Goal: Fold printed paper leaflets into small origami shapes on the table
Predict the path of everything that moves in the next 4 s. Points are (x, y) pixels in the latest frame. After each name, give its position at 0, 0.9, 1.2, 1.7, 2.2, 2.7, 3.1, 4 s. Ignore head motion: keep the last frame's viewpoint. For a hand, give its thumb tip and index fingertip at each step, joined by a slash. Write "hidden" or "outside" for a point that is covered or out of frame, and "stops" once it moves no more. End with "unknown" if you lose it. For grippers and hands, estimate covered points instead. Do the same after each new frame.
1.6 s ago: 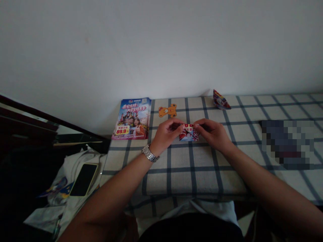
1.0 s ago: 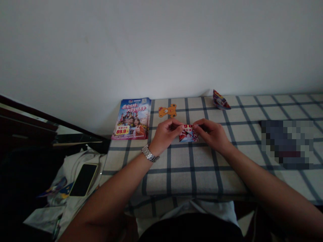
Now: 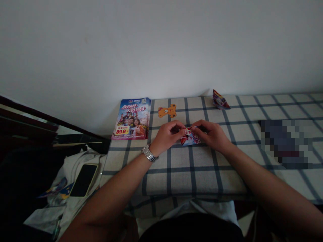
right hand: (192, 129)/(191, 130) (193, 128)/(193, 129) (193, 129)/(193, 131) (191, 131)/(191, 130) (192, 129)/(193, 130) (192, 130)/(191, 130) (195, 126)/(193, 125) (197, 123)/(195, 126)

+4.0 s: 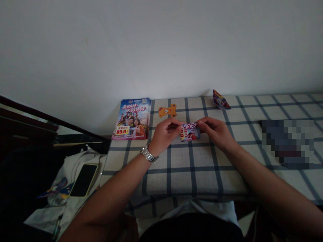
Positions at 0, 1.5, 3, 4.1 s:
right hand: (198, 123)/(195, 126) (195, 126)/(193, 129) (196, 125)/(196, 132) (192, 131)/(192, 133)

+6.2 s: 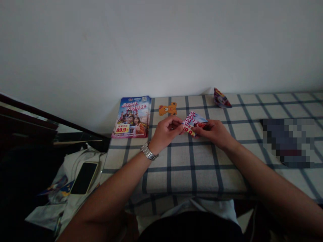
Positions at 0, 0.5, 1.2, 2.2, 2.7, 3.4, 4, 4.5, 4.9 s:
colorful folded paper leaflet: (193, 124) (192, 123) (191, 123) (187, 124) (184, 124) (183, 123) (184, 122) (186, 126) (189, 128)
right hand: (192, 130)/(194, 134) (192, 129)/(194, 131) (192, 131)/(192, 132) (195, 127)/(195, 129) (195, 126)/(196, 130) (196, 124)/(194, 127) (196, 125)/(193, 126) (193, 131)/(193, 128) (195, 129)/(194, 128)

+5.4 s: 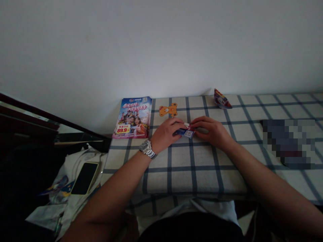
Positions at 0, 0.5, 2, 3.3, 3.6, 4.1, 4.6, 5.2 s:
left hand: (182, 133)/(188, 129) (185, 138)/(189, 130) (184, 134)/(183, 134) (185, 132)/(185, 128) (184, 133)/(186, 129) (184, 133)/(186, 129) (185, 132)/(186, 127) (184, 132)/(185, 127)
right hand: (194, 132)/(190, 129) (195, 132)/(190, 129) (192, 133)/(190, 133) (189, 128)/(187, 126) (189, 129)/(187, 125) (189, 130)/(187, 124) stops

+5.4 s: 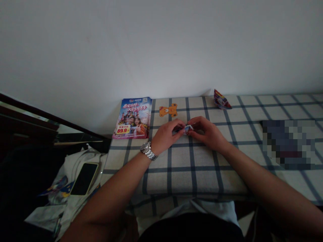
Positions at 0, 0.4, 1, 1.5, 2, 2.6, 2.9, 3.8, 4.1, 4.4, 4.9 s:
right hand: (189, 133)/(189, 125) (189, 132)/(189, 127) (193, 127)/(194, 125) (193, 126)/(194, 127) (193, 127)/(194, 127) (192, 129)/(192, 129) (191, 128)/(192, 129) (195, 125)/(193, 126) stops

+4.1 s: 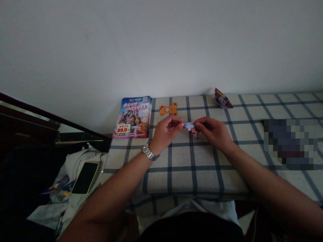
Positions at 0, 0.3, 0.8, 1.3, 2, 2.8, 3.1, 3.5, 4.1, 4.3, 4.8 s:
colorful folded paper leaflet: (191, 128) (191, 128) (191, 127) (191, 127) (191, 128) (191, 131) (191, 133) (190, 129) (189, 131) (188, 135) (188, 129)
left hand: (186, 126)/(183, 123) (186, 125)/(183, 123) (185, 124)/(183, 124) (184, 123)/(182, 126) (187, 127)/(185, 125) (187, 128)/(185, 128) (187, 130)/(188, 130) (188, 128)/(187, 129) (189, 131)/(188, 130) (190, 131)/(189, 130) (186, 126)/(184, 127)
right hand: (195, 124)/(193, 125) (195, 124)/(193, 126) (196, 124)/(195, 126) (196, 124)/(195, 125) (195, 125)/(194, 126) (193, 128)/(192, 128) (193, 130)/(191, 131) (194, 127)/(192, 122) (193, 129)/(193, 131) (192, 132)/(192, 134) (193, 128)/(192, 127)

